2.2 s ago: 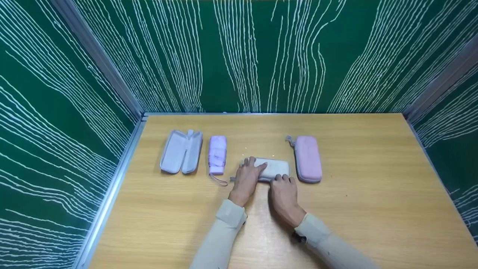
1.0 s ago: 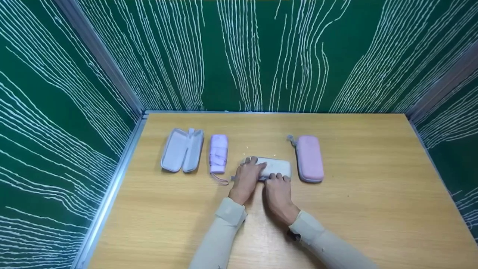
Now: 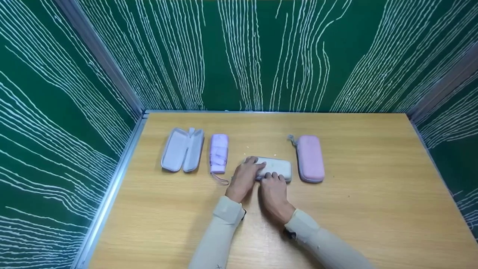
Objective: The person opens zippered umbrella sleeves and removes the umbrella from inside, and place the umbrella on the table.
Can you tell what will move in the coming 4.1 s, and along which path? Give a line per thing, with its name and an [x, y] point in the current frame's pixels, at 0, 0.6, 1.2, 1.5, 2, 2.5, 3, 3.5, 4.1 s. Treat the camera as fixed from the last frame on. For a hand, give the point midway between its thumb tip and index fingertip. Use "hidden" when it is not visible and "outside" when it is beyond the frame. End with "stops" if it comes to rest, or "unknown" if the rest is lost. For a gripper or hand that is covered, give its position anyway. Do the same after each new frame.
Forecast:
right hand: [276, 181] [271, 180] [269, 179] [270, 179] [276, 180] [284, 173] stops

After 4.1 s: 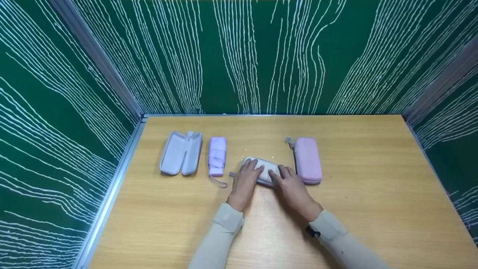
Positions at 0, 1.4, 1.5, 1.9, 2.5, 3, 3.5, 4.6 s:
left hand: [269, 169] [271, 171] [272, 171] [273, 172] [274, 172] [275, 171] [275, 172] [285, 181]
right hand: [283, 174] [279, 184] [278, 184] [276, 186] [275, 187] [273, 188] [272, 188] [286, 185]

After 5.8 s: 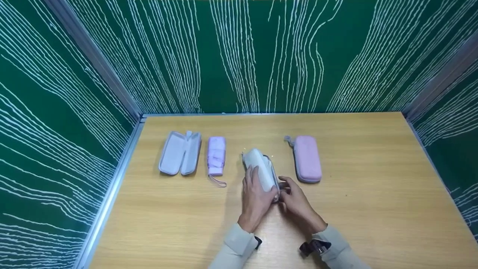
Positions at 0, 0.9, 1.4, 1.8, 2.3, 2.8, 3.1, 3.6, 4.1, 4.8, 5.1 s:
off-white zippered umbrella case: [262, 175] [257, 178] [256, 178] [255, 178] stops
left hand: [275, 175] [261, 175] [261, 177] [257, 176] [251, 181] stops
right hand: [289, 183] [286, 183] [286, 183] [286, 184] [286, 184] [286, 183] [279, 181] [271, 181] [269, 179] stops

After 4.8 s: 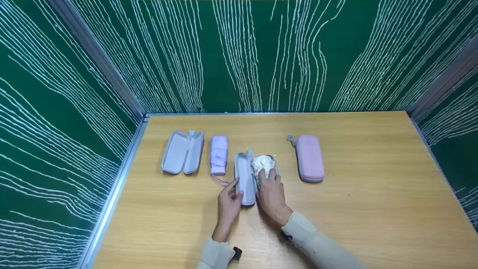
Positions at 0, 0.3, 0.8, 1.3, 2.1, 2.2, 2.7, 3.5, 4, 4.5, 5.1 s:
off-white zippered umbrella case: [254, 179] [254, 177] [254, 177] [254, 174] [252, 165] [250, 164] [248, 159] [246, 154] stops
cream folded umbrella: [265, 176] [266, 174] [266, 173] [266, 169] [276, 157] [277, 156] [282, 154] [280, 155] stops
left hand: [250, 183] [251, 182] [250, 181] [249, 178] [244, 169] [244, 168] [241, 162] [239, 154] stops
right hand: [272, 176] [272, 176] [270, 172] [275, 168] [285, 157] [286, 156] [290, 153] [288, 154] [286, 153] stops

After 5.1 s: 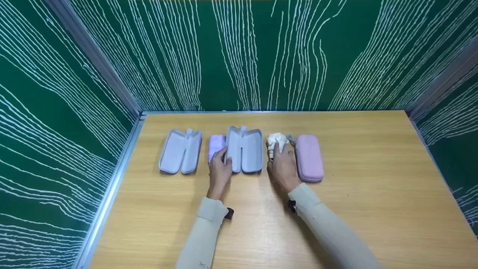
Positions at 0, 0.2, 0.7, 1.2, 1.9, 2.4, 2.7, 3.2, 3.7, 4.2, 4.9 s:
left hand: [238, 150] [238, 151] [242, 154] [264, 162] [287, 173] [303, 178] [306, 180] [311, 180] [318, 180] [323, 180] [327, 180]
right hand: [283, 150] [282, 150] [287, 155] [299, 158] [312, 161] [322, 163] [327, 163] [332, 165] [338, 165] [340, 165] [343, 163]

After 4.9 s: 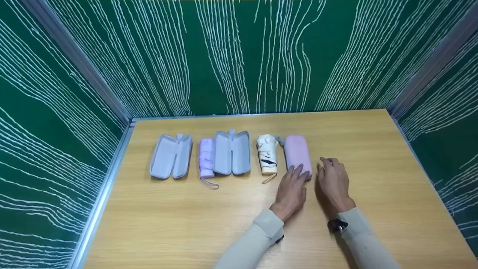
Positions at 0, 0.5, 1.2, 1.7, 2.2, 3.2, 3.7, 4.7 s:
right hand: [330, 161] [329, 160] [329, 158] [328, 155] [330, 151] [327, 146] [326, 146] [323, 145]

